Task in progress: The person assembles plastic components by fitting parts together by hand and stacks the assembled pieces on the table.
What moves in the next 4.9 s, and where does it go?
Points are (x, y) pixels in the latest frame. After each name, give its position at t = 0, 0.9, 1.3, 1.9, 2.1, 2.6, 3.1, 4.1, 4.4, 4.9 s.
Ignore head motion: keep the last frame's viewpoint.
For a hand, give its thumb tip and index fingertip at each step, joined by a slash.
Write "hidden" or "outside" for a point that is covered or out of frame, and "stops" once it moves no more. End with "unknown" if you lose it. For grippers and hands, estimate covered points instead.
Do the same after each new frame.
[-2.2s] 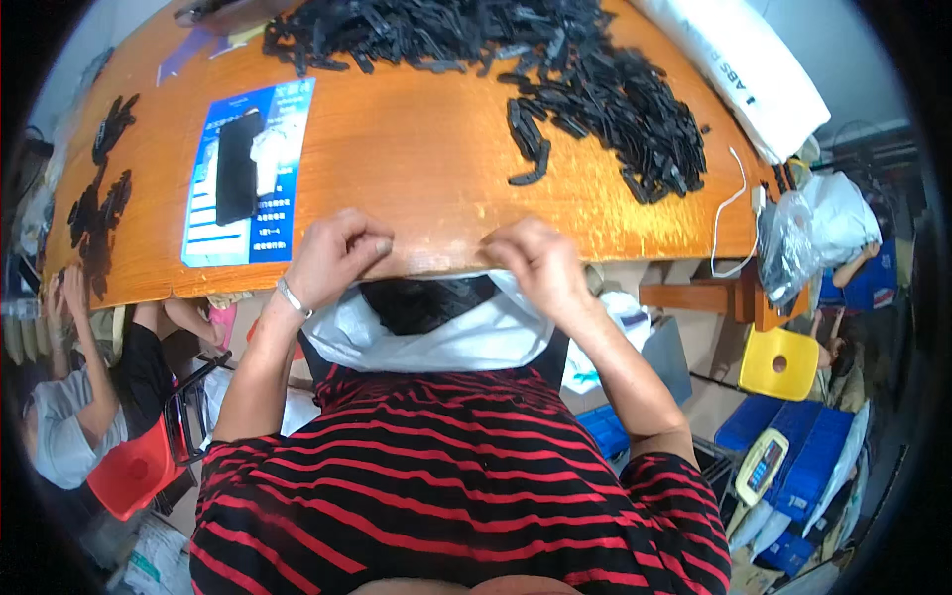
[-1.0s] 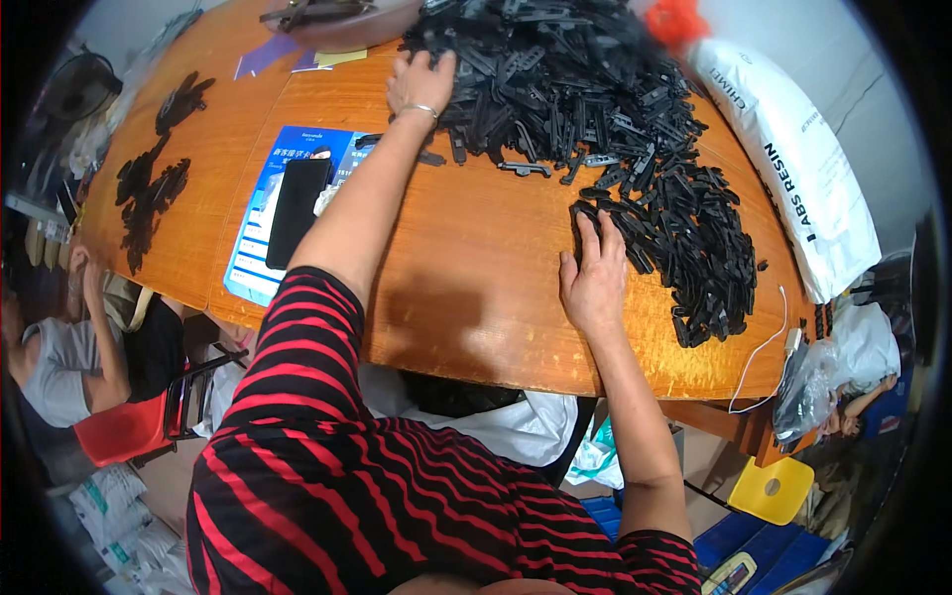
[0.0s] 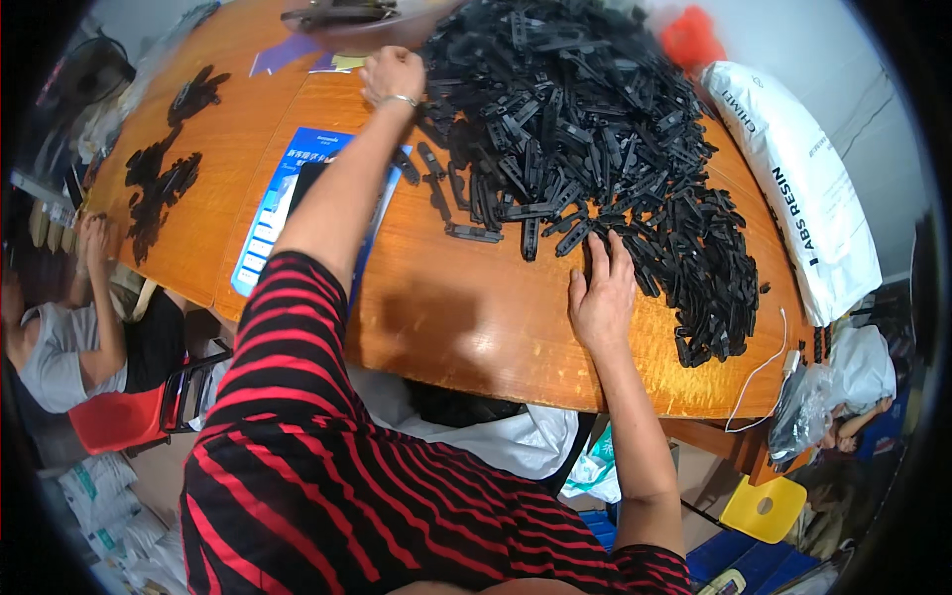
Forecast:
pile of black plastic parts: (558, 116) (560, 146) (553, 187) (531, 308) stops
long black plastic housing: hidden hidden hidden (483, 310) (478, 320) (474, 342) (471, 344) (486, 394) (479, 383) (484, 393)
small black plastic insert: hidden hidden hidden (586, 331) (580, 329) (583, 347) (532, 341) (494, 347) (485, 343) hidden
left hand: (408, 53)/(396, 51) (471, 103)/(465, 89) (480, 182)/(460, 151) (466, 279)/(470, 263) (460, 287)/(462, 276) (463, 307)/(464, 295) (462, 308)/(458, 300) (474, 335)/(470, 335) (468, 332)/(460, 330) (463, 340)/(452, 338)
right hand: (579, 273)/(596, 235) (584, 269)/(600, 235) (572, 297)/(589, 264) (579, 338)/(595, 323) (574, 340)/(588, 327) (577, 354)/(588, 344) (517, 345)/(528, 335) (507, 344)/(510, 352) (500, 340)/(508, 343) (502, 356)/(513, 357)

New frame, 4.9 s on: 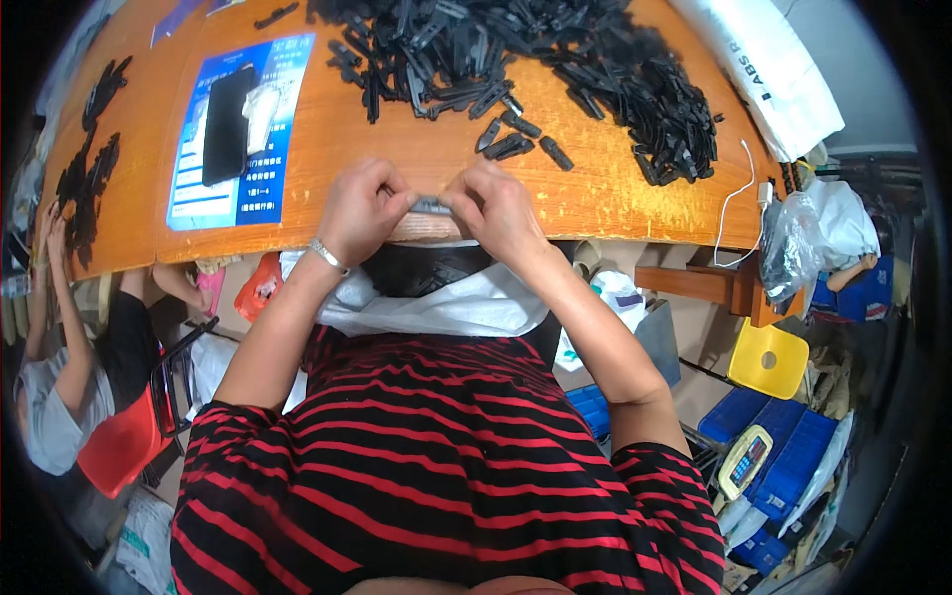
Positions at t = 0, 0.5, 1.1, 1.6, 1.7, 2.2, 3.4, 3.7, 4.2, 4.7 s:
long black plastic housing: (370, 101) (367, 90) (377, 114) (431, 160) (434, 164) (434, 163) (424, 231) stops
long black plastic housing: hidden hidden hidden hidden hidden hidden (444, 111) (441, 151) (436, 153) (444, 190)
small black plastic insert: (506, 147) (484, 140) (425, 164) (435, 155) (437, 158) hidden hidden hidden hidden hidden
small black plastic insert: hidden hidden hidden hidden hidden hidden hidden hidden (557, 151) (520, 150)
left hand: (406, 190)/(394, 190) (379, 102)/(363, 84) (380, 127)/(382, 110) (415, 135)/(412, 133) (419, 143)/(413, 142) (419, 153)/(404, 155) (424, 106)/(424, 108) (430, 135)/(421, 135) (424, 144)/(410, 142) (364, 103)/(369, 86)
right hand: (452, 194)/(464, 193) (506, 154)/(501, 145) (436, 170)/(445, 163) (449, 147)/(453, 156) (448, 152)/(460, 163) (441, 160)/(467, 164) (458, 120)/(452, 121) (450, 144)/(463, 155) (445, 151)/(467, 160) (521, 160)/(535, 147)

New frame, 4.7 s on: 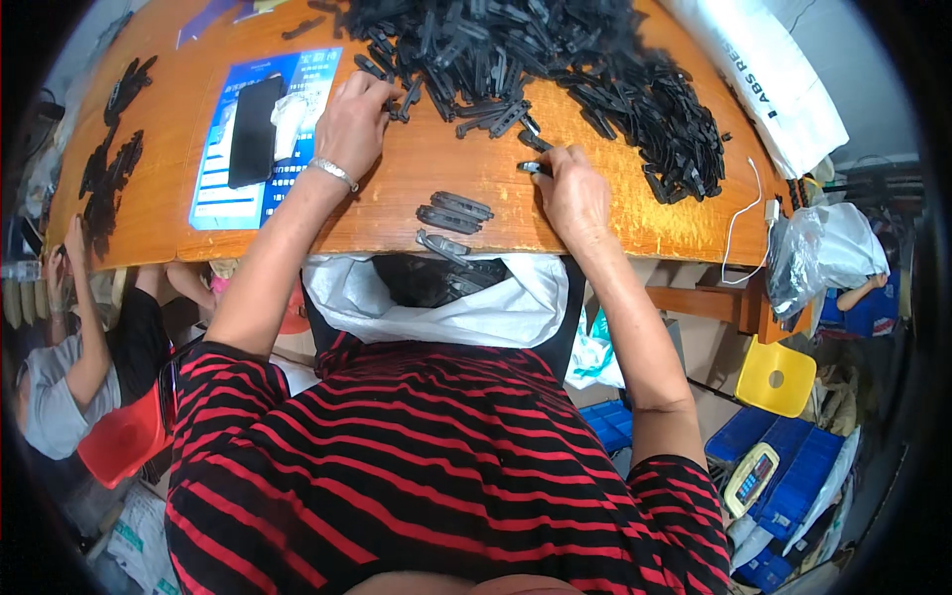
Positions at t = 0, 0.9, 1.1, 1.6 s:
long black plastic housing: (391, 104) (410, 133) (420, 147) (460, 164)
small black plastic insert: (534, 168) (482, 173) (466, 167) (464, 157)
left hand: (388, 119)/(393, 103) (383, 130)/(403, 126) (385, 142)/(411, 141) (429, 141)/(431, 140)
right hand: (535, 178)/(549, 165) (495, 182)/(485, 169) (479, 182)/(476, 165) (483, 156)/(485, 160)

